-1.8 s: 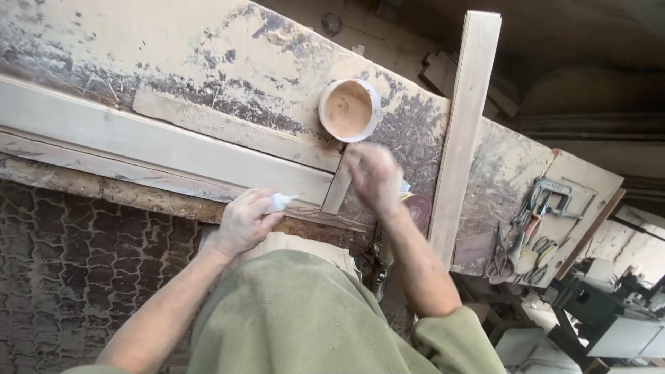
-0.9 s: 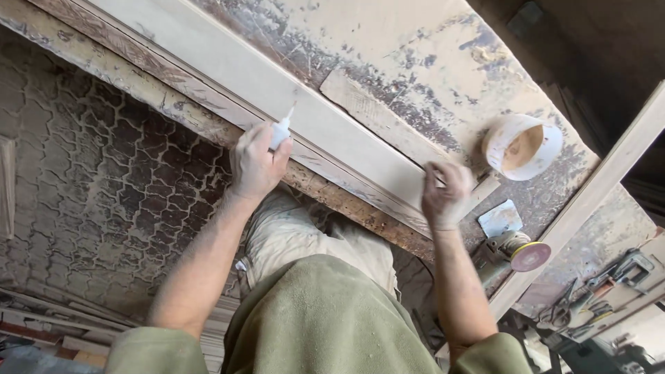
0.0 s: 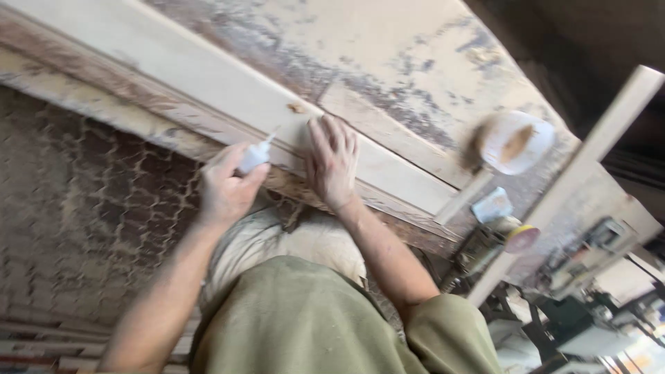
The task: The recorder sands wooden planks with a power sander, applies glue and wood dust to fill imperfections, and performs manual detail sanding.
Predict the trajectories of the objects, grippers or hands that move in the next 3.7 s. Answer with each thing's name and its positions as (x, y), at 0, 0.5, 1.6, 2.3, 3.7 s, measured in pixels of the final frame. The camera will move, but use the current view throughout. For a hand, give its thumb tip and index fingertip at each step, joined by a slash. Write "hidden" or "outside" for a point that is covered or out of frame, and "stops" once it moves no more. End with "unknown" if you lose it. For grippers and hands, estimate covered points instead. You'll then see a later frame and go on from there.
small white glue bottle: (256, 156) (330, 183) (200, 137) (78, 15) (279, 126)
light blue sandpaper piece: (492, 206) (490, 207) (402, 157) (290, 111) (389, 152)
left hand: (269, 163)/(257, 152) (336, 195)/(329, 178) (217, 147)/(208, 142) (81, 28)/(61, 15) (284, 134)/(273, 124)
right hand: (311, 147)/(313, 125) (474, 219)/(497, 208) (376, 168)/(377, 151) (270, 133)/(271, 105) (369, 165)/(375, 144)

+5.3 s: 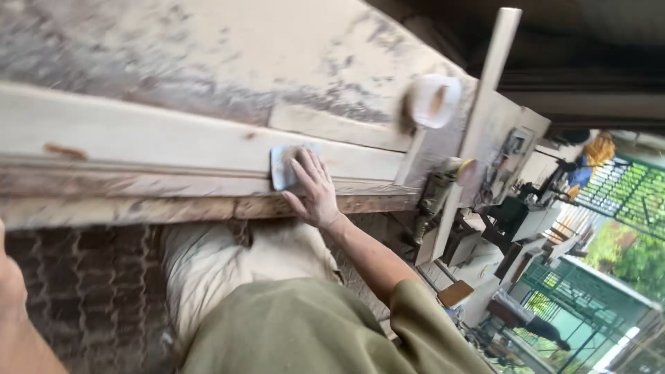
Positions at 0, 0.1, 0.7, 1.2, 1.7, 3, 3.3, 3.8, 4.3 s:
small white glue bottle: hidden hidden (155, 246) (49, 247) outside outside (10, 204) (43, 206) (191, 165)
light blue sandpaper piece: (292, 166) (295, 171) (295, 171) (295, 171) (276, 156) (249, 143) (264, 143) (259, 151) (263, 153)
right hand: (289, 188)/(298, 158) (343, 173)/(352, 155) (425, 105)/(424, 106) (148, 175)/(139, 155) (261, 166)/(258, 152) (222, 156)/(226, 142) (247, 164)/(252, 138) (242, 171)/(246, 147) (243, 173)/(246, 150)

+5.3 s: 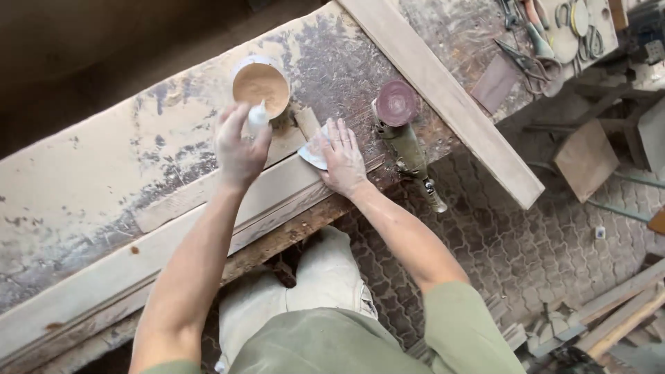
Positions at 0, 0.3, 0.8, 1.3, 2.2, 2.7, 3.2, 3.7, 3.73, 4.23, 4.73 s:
small white glue bottle: (258, 116) (273, 79) (241, 99) stops
power disc sander: (405, 145) (405, 145) (392, 141) (197, 254) outside outside outside (21, 339) (41, 326) (94, 321) (205, 262)
left hand: (271, 123)/(255, 105) (290, 96)/(280, 87) (346, 185)/(327, 169) (241, 319)/(238, 308) outside outside outside (9, 371)/(47, 351) (32, 361)/(65, 344) (94, 346)/(121, 330) (207, 301)/(209, 290)
right hand: (320, 163)/(322, 131) (394, 154)/(427, 135) (379, 164)/(399, 142) (180, 316)/(179, 266) outside outside outside (12, 359)/(24, 343) (32, 349)/(43, 333) (64, 349)/(85, 329) (190, 283)/(200, 267)

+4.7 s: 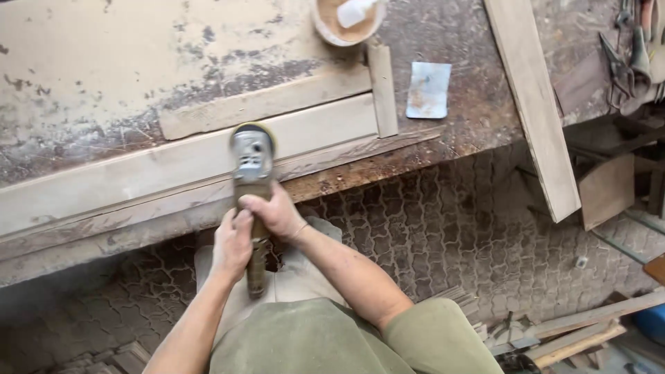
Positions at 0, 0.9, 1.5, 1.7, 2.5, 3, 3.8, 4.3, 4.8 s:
power disc sander: (253, 185) (334, 142) outside outside (219, 190) (275, 175) outside (97, 283) outside
left hand: (250, 227)/(250, 217) (324, 174)/(325, 170) outside/(34, 271) outside (210, 217)/(211, 216) (254, 195)/(261, 191) outside (80, 322)/(115, 314) outside
right hand: (239, 202)/(247, 190) (326, 157)/(321, 155) outside/(8, 253) outside (215, 203)/(213, 191) (283, 173)/(264, 172) outside (87, 305)/(95, 308) outside

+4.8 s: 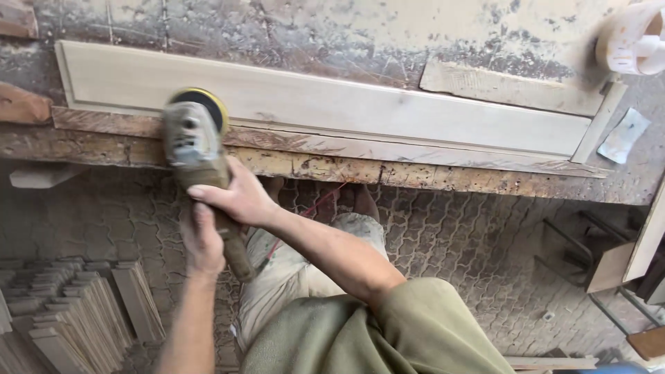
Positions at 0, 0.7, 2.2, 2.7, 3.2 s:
power disc sander: (202, 169) (257, 168) (449, 185) (462, 182) (618, 248)
left hand: (210, 203)/(220, 188) (255, 206)/(257, 203) (443, 208)/(432, 203) (457, 215)/(446, 208) (597, 291)/(564, 238)
right hand: (189, 192)/(206, 168) (241, 193)/(242, 179) (433, 195)/(430, 187) (465, 201)/(449, 183) (626, 253)/(617, 242)

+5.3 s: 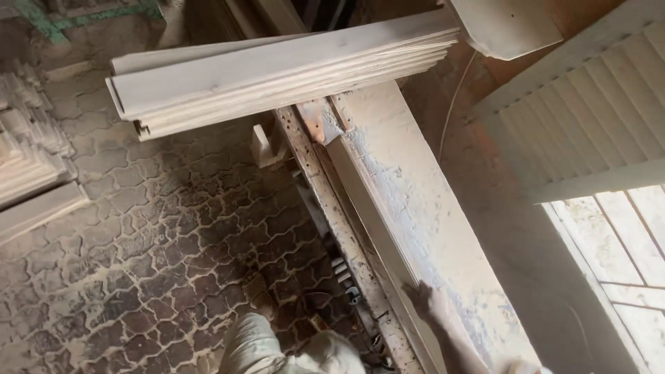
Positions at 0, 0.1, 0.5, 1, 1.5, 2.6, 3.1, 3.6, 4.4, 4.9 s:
long pale wooden plank with knots: (393, 249) (380, 241) (275, 245) (357, 168) (338, 23) hidden hidden hidden hidden hidden
right hand: (404, 285)/(413, 296) (401, 287)/(410, 297) (333, 296)/(337, 291) (336, 212)/(310, 167) (341, 88)/(347, 56) (237, 324)/(230, 321) outside outside outside outside

